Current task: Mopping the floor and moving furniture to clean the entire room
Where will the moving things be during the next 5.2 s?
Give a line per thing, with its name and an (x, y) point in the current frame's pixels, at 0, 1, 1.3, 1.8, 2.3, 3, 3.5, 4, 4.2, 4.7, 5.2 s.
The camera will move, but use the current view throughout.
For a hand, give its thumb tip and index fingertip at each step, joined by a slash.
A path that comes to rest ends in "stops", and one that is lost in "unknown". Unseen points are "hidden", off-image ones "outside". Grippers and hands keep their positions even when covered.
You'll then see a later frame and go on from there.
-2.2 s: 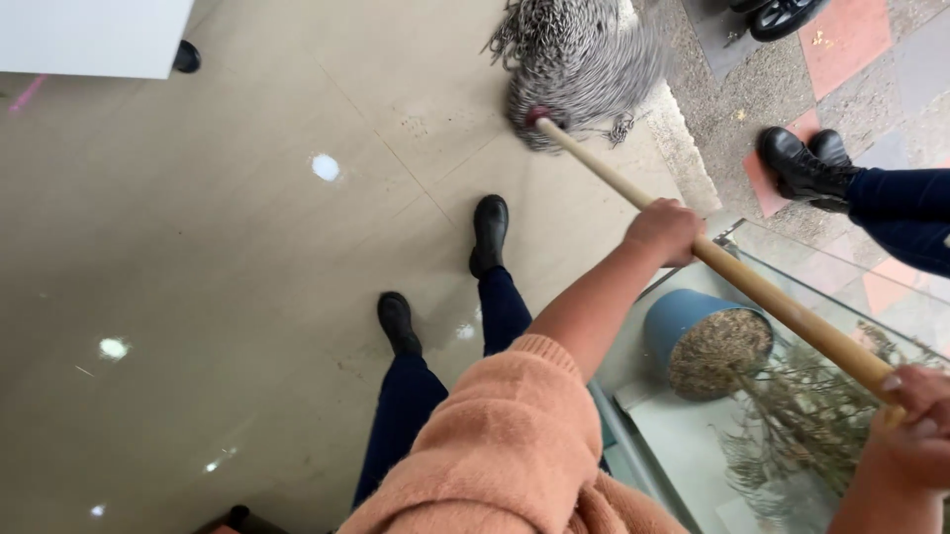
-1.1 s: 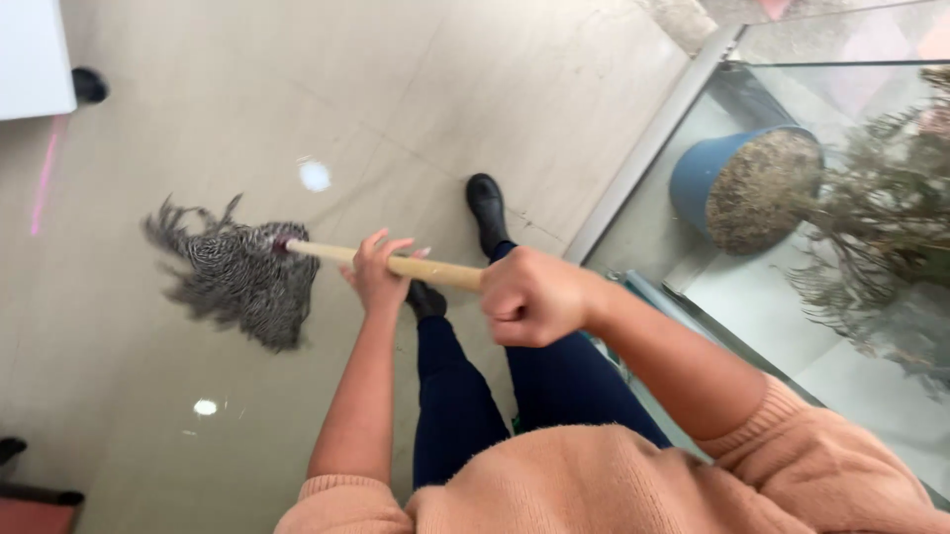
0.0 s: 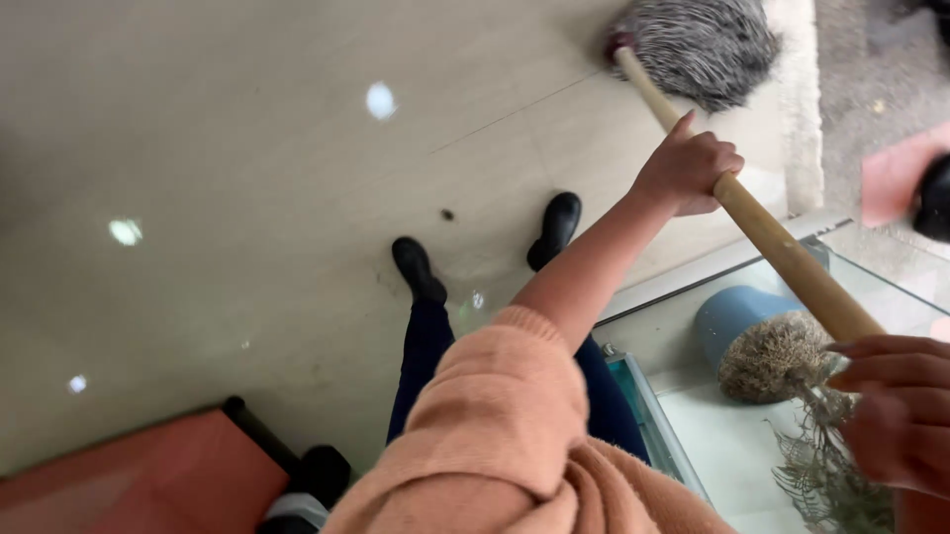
string mop with wooden handle: (668, 116) (173, 285) (426, 243) (602, 241) (288, 362) (133, 485) (247, 436) (447, 385) (466, 387) (241, 421) (83, 426)
left hand: (711, 188)/(715, 188) (288, 284)/(274, 268) (538, 235)/(534, 210) (712, 256)/(701, 253) (433, 286)/(430, 298) (128, 389)/(142, 394) (180, 423)/(181, 421) (425, 328)/(427, 322) (440, 316)/(450, 309) (179, 379)/(184, 380) (0, 407)/outside
right hand: (854, 388)/(853, 416) (225, 345)/(265, 345) (565, 351)/(618, 362) (677, 478)/(764, 501) outside outside outside (301, 456)/(276, 454) (298, 474)/(267, 487) outside outside

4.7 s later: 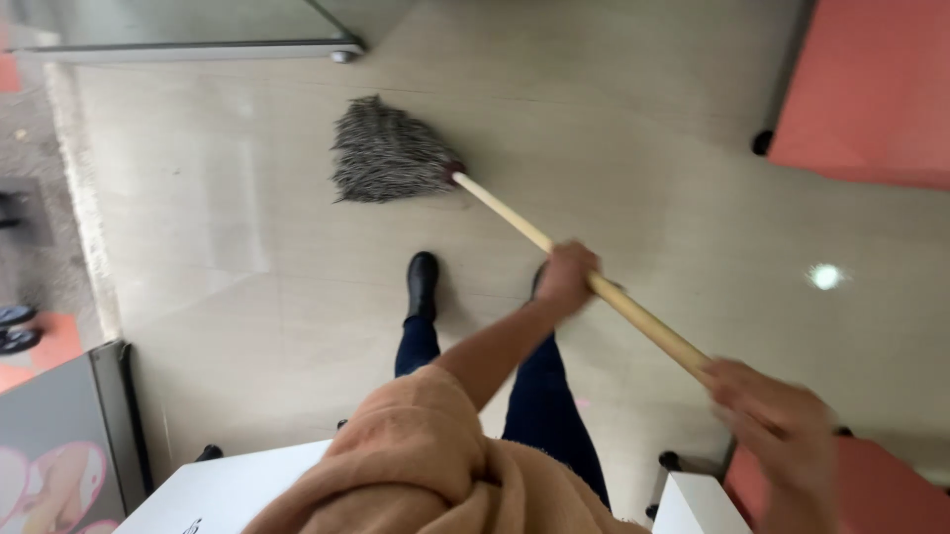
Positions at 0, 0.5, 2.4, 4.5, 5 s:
string mop with wooden handle: (527, 230) (786, 287) (744, 143) hidden (773, 124)
left hand: (597, 283)/(593, 279) (803, 365)/(803, 370) (793, 209)/(791, 212) outside (881, 170)/(863, 178)
right hand: (719, 411)/(715, 392) outside unknown

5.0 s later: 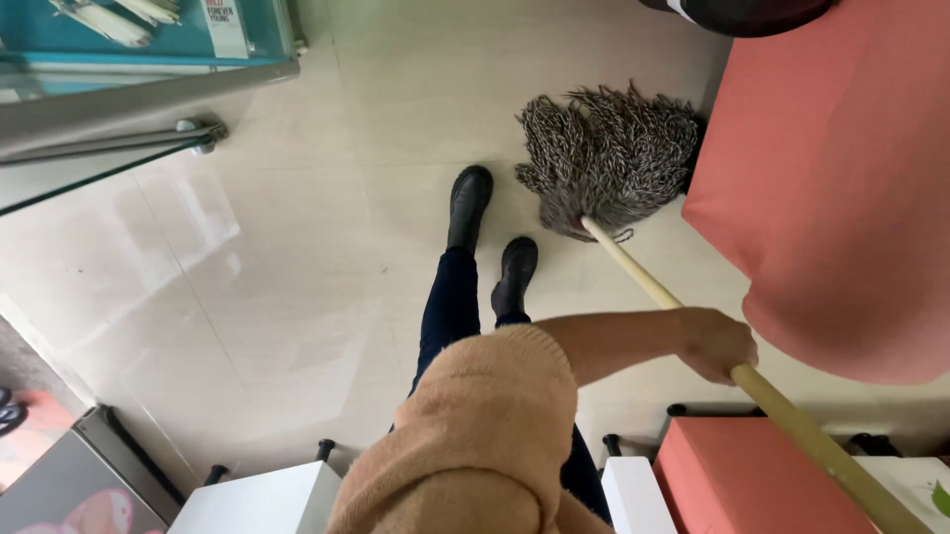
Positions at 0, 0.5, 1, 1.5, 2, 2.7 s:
string mop with wooden handle: (653, 286) (457, 150) (426, 247) (305, 331) (169, 413) (559, 424)
left hand: (738, 378)/(725, 374) (520, 208)/(527, 202) (509, 259)/(513, 245) (409, 329)/(409, 316) (268, 389)/(262, 389) (594, 467)/(590, 465)

